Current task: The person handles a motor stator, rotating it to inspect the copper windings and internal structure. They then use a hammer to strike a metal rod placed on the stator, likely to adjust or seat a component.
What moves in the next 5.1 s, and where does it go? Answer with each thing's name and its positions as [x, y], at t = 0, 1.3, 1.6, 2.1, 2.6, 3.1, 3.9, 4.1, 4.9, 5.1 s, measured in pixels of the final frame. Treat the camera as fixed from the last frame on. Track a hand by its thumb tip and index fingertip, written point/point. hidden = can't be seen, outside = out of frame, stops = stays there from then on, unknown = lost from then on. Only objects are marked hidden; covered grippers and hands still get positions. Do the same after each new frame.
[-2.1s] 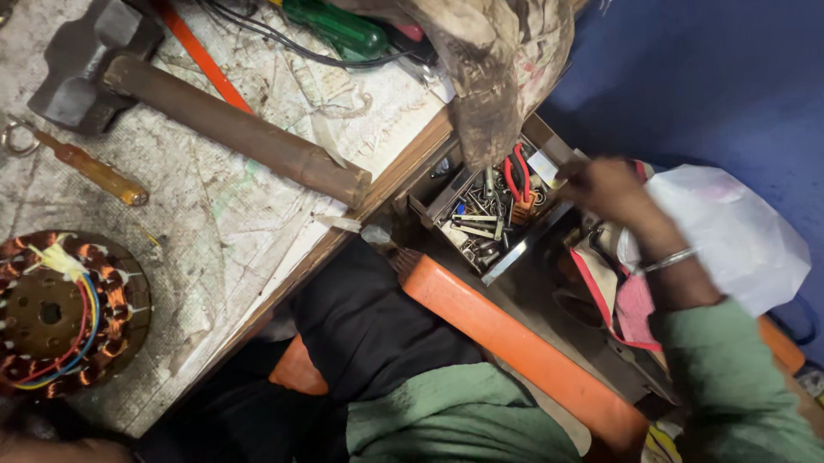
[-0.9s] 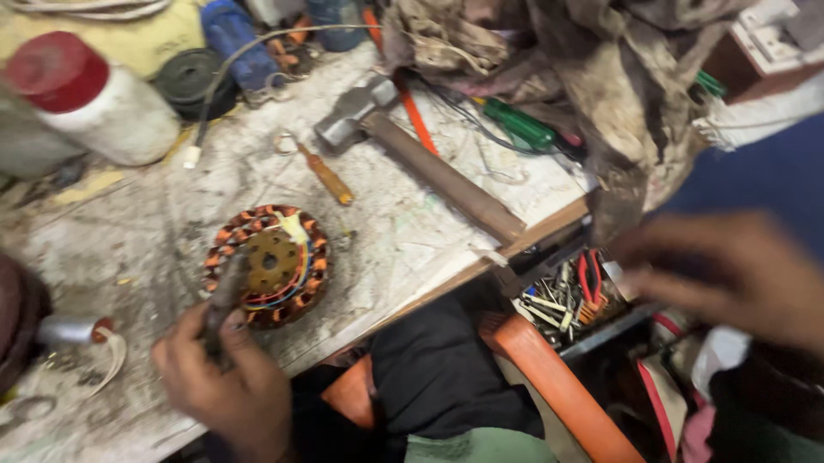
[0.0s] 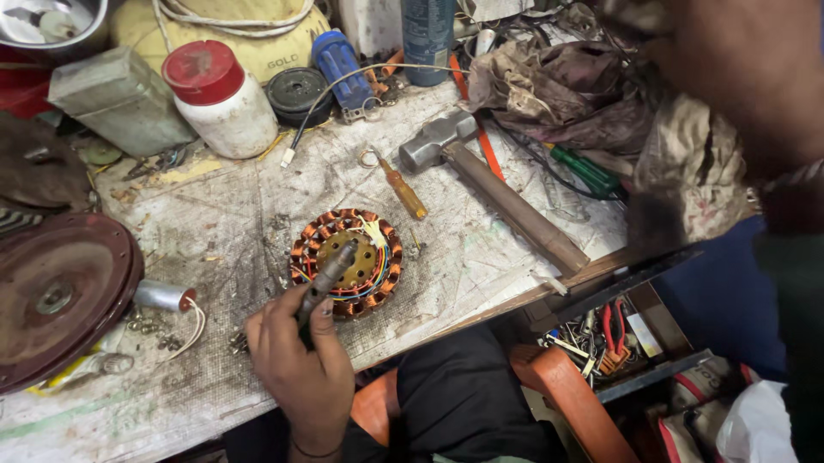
steel motor shaft: [327, 280] [341, 276] [340, 275] [343, 278] [345, 280] [338, 283] stops
dirty brown rag: [612, 116] [612, 116] [612, 116] [515, 97] [576, 68] [742, 150] [615, 329] [615, 341] stops
pink metal rotor ring: hidden [372, 83] [358, 88] [358, 102] stops

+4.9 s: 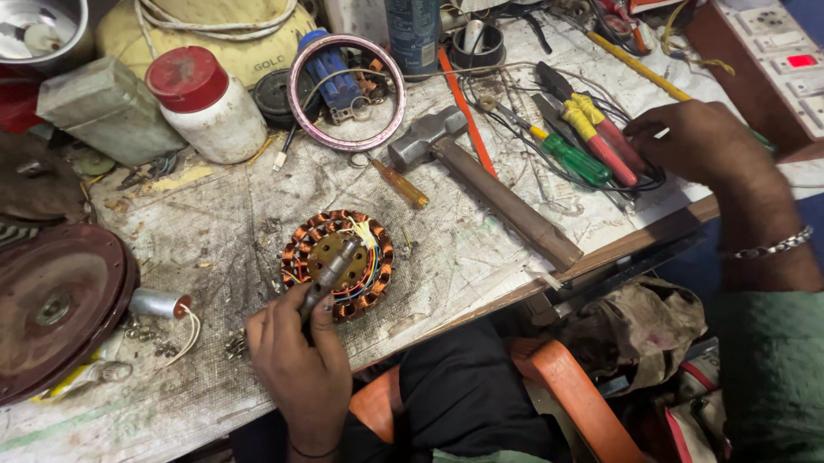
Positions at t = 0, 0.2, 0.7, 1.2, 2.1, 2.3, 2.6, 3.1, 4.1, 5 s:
copper-wound motor stator: [337, 262] [337, 262] [337, 262] [337, 262] [311, 260] [255, 236] [225, 224] [243, 219] stops
steel motor shaft: [330, 277] [328, 277] [329, 275] [287, 312] [259, 355] [260, 347] [263, 329] [300, 287] [325, 274] [352, 262]
wooden-handled hammer: [480, 183] [480, 183] [480, 183] [480, 183] [480, 183] [480, 183] [480, 183] [480, 183] [438, 213] [456, 200]
flat metal file: hidden hidden hidden hidden hidden hidden hidden hidden [430, 218] [392, 237]
left hand: [323, 299]/[310, 288] [323, 301]/[309, 287] [321, 301]/[307, 287] [290, 334]/[280, 312] [263, 366]/[261, 336] [264, 360]/[264, 337] [265, 350]/[262, 325] [296, 316]/[282, 301] [314, 302]/[303, 283] [344, 294]/[332, 263]
right hand: [640, 145]/[634, 127] [644, 155]/[633, 133] [627, 131]/[617, 110] [508, 241]/[510, 141] [322, 337]/[257, 174] [268, 312]/[209, 148] [236, 287]/[184, 142] [458, 207]/[493, 169] [454, 240]/[428, 201] [436, 272]/[417, 235]

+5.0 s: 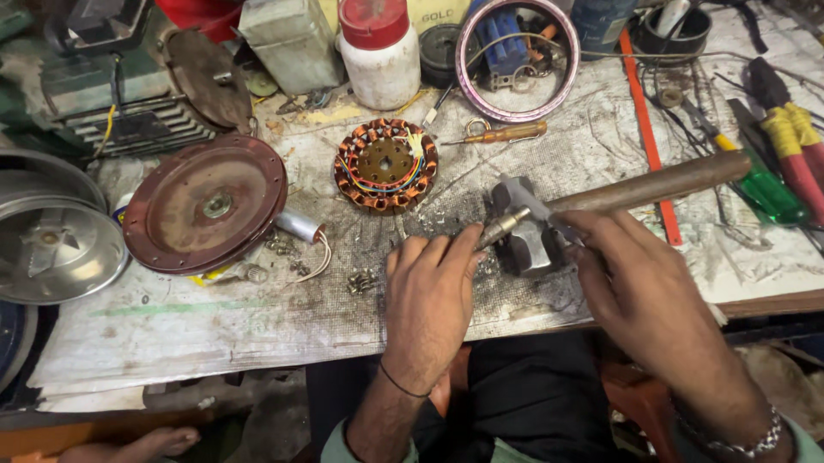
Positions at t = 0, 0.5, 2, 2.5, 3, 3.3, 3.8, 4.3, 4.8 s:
steel motor shaft: [497, 230] [509, 225] [506, 224] [507, 225] [509, 227] stops
flat metal file: [546, 216] [537, 221] [534, 222] [521, 211] [529, 225] [530, 214] [538, 223] [543, 232] [548, 241]
left hand: [480, 260]/[476, 226] [491, 257]/[492, 218] [508, 247]/[493, 219] [502, 245]/[493, 223] [504, 249]/[497, 219] stops
right hand: [586, 264]/[577, 220] [564, 294]/[554, 248] [567, 309]/[554, 249] [565, 308]/[550, 245] [563, 308]/[550, 251] [566, 305]/[553, 246] [571, 303]/[557, 246] [576, 306]/[559, 248] [575, 312]/[561, 255]

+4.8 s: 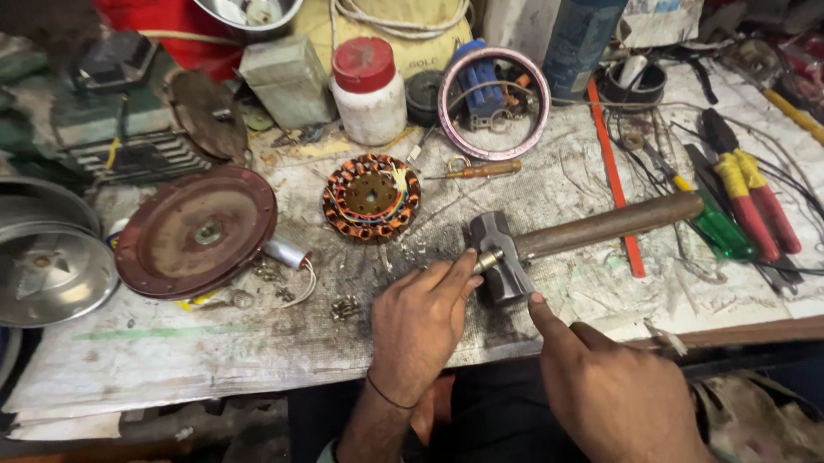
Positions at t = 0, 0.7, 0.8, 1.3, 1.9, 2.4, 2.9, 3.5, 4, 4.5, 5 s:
flat metal file: [519, 274] [500, 254] [516, 278] [519, 273] [521, 282] [522, 285] [518, 272] [524, 278] [519, 281] [518, 275] [508, 257]

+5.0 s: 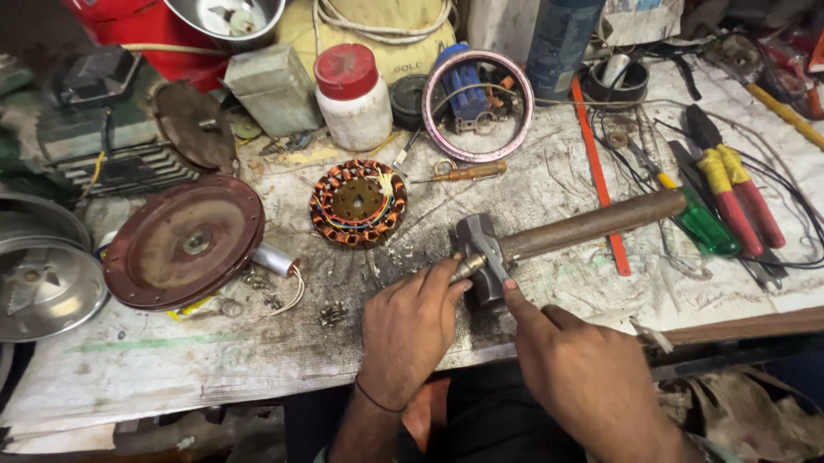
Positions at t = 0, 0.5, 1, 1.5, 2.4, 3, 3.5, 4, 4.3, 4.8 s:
flat metal file: [492, 260] [501, 276] [506, 276] [495, 262] [500, 282] [524, 248] [489, 255] [498, 266] [496, 260] [494, 253]
right hand: [529, 343]/[516, 291] [531, 343]/[514, 283] [533, 344]/[517, 289] [531, 345]/[517, 290] [524, 346]/[512, 288] [540, 308]/[542, 260] [521, 320]/[508, 277] [520, 331]/[511, 280] [524, 332]/[514, 276] [527, 333]/[516, 278]

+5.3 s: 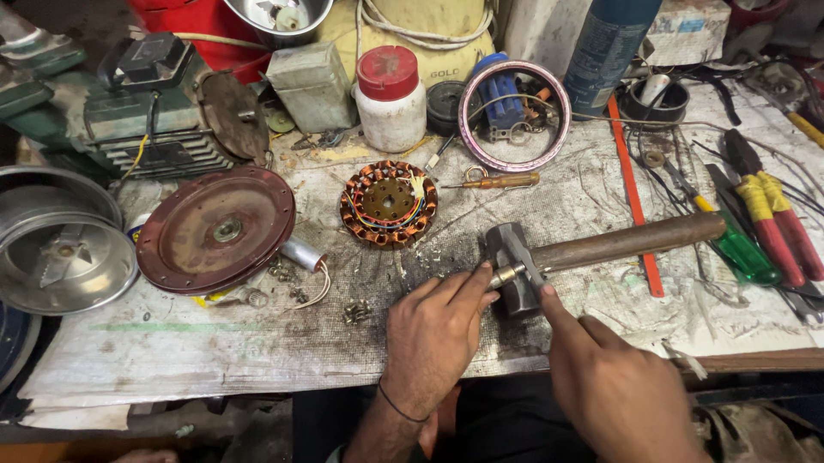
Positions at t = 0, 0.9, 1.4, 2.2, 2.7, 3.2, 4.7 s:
flat metal file: [528, 266] [531, 273] [536, 278] [520, 270] [531, 287] [529, 281] [532, 289]
right hand: [562, 348]/[548, 288] [560, 351]/[549, 291] [562, 354]/[554, 300] [556, 358]/[543, 300] [561, 361]/[551, 309] [557, 356]/[546, 297] [561, 360]/[546, 297]

